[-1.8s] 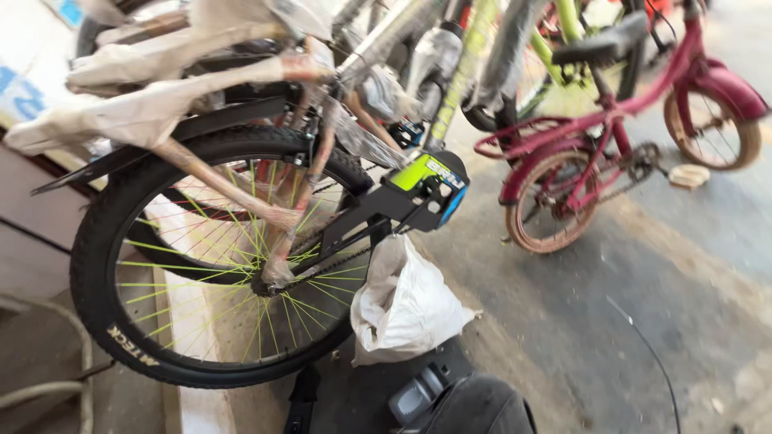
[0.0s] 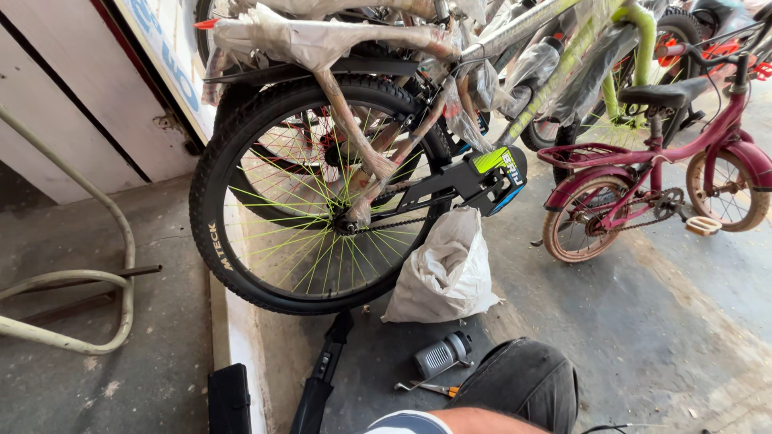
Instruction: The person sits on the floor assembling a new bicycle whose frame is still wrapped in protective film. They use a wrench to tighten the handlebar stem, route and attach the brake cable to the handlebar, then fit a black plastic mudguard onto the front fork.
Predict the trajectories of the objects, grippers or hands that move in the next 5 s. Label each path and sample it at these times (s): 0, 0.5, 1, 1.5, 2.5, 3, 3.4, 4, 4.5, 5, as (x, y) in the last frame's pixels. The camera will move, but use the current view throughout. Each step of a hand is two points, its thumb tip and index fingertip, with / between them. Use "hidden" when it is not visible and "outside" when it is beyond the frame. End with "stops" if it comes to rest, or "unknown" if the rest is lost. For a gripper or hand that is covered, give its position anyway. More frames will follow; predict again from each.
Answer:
left hand: outside/(678, 427) (631, 403)/(635, 410) (622, 395)/(632, 406) (632, 403)/(632, 409) outside/(647, 423) outside/(646, 422) outside/(645, 423) outside/(651, 426) stops

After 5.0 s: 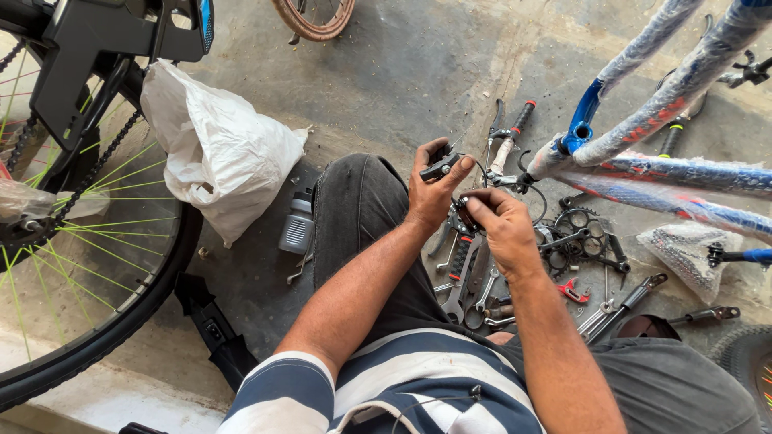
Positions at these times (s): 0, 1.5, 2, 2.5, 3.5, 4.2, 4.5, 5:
right hand: (472, 201)/(465, 198) (465, 216)/(473, 192) (465, 210)/(477, 192) stops

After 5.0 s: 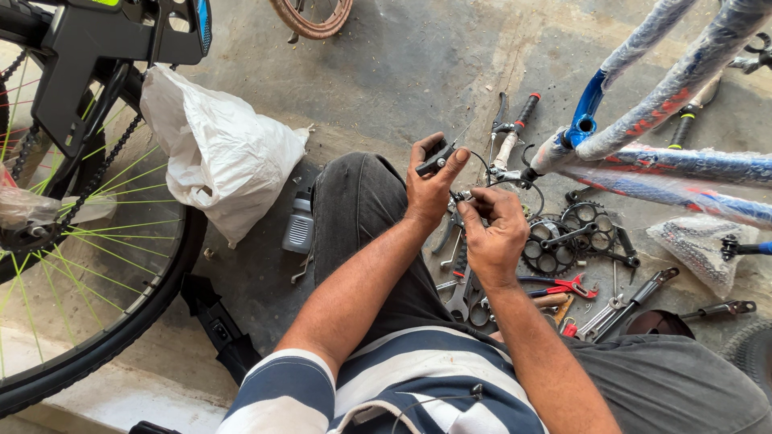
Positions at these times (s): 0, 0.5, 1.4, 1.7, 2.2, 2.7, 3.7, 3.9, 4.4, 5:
brake caliper with black pads and cable: (455, 193) (458, 197) (468, 202) (473, 202) (491, 205) (499, 216) (483, 191) (478, 188) (482, 192) (496, 192)
left hand: (463, 154)/(441, 138) (478, 163)/(450, 141) (468, 156)/(453, 143) (480, 158)/(461, 141) (517, 192)/(497, 159) (528, 205)/(510, 166) (491, 153)/(479, 139) (478, 148)/(472, 137) (487, 155)/(471, 138) (522, 171)/(494, 145)
right hand: (463, 206)/(473, 192) (465, 213)/(468, 197) (504, 247)/(501, 236) (503, 247)/(500, 236) (501, 216)/(501, 213) (512, 222)/(504, 223) (519, 274)/(526, 276) (473, 295)/(471, 286) (440, 295)/(446, 296) (540, 246)/(533, 223)

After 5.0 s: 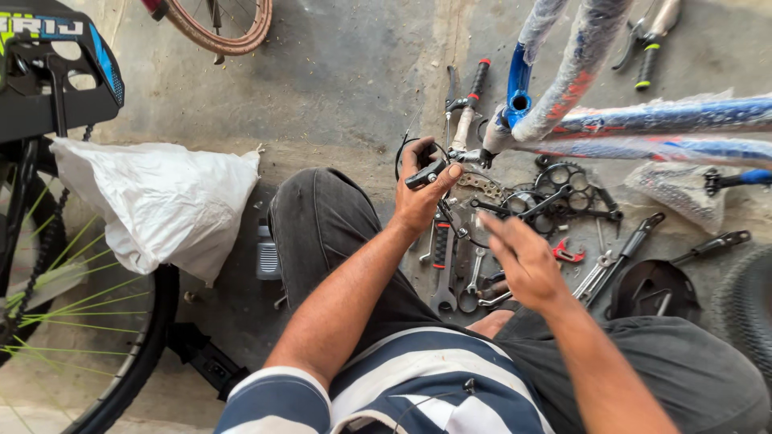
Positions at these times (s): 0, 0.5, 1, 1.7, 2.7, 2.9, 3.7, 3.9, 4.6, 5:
brake caliper with black pads and cable: (439, 193) (447, 197) (456, 201) (467, 207) (418, 188) (402, 180) (453, 199) (440, 209) (430, 224) (433, 224)
left hand: (458, 170)/(430, 141) (463, 180)/(440, 147) (479, 200)/(444, 149) (479, 239)/(473, 169) (429, 158)/(397, 139) (410, 154)/(371, 139) (446, 324)/(420, 284) (427, 228)/(407, 172) (442, 208)/(443, 229) (444, 204)/(446, 216)
right hand: (491, 244)/(481, 220) (466, 230)/(458, 208) (470, 257)/(469, 238) (495, 183)/(494, 191) (532, 220)/(532, 232) (492, 235)/(503, 239) (496, 113)/(437, 170) (443, 145)/(430, 188) (468, 231)/(474, 224) (469, 224)/(466, 224)

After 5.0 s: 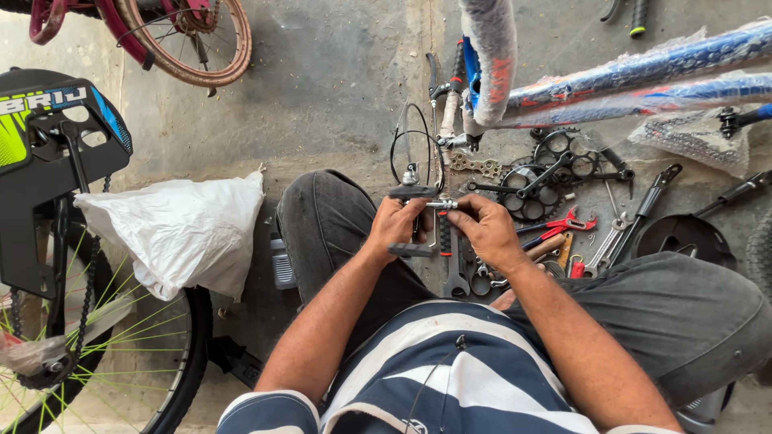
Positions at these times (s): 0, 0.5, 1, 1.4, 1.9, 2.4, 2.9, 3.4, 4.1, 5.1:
brake caliper with black pads and cable: (425, 215) (431, 214) (430, 213) (435, 207) (409, 213) (354, 267) (324, 277) (310, 270) stops
black plastic mudguard with blue tip: (241, 364) (241, 364) (241, 364) (241, 364) (241, 364) (241, 364) (241, 364) (262, 392) (88, 339) hidden
left hand: (425, 196)/(428, 208) (427, 194)/(429, 201) (427, 196)/(431, 200) (431, 195)/(434, 193) (404, 181)/(421, 193) (346, 267)/(365, 257) (258, 287)/(258, 284) (262, 370)/(238, 390) (68, 282)/(57, 280) (245, 311)/(219, 311)
right hand: (452, 212)/(450, 211) (461, 199)/(456, 207) (458, 203)/(454, 198) (456, 195)/(447, 199) (460, 203)/(456, 197) (360, 241)/(371, 243) (333, 301)/(334, 257) (442, 235)/(448, 235) (401, 237)/(406, 224) unknown

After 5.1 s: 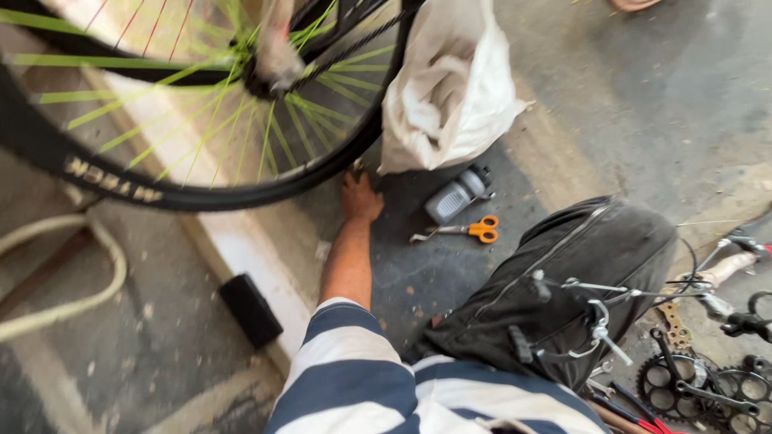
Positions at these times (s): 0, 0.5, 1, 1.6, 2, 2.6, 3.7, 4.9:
brake caliper with black pads and cable: (591, 323) (591, 323) (591, 323) (591, 323) (591, 323) (591, 323) (656, 358) (686, 385)
left hand: (383, 192)/(366, 168) (380, 183)/(361, 157) (428, 54)/(436, 37) (717, 237)/(729, 214) outside/(710, 428) (620, 410)/(637, 400) (639, 399)/(642, 378) outside/(655, 393)

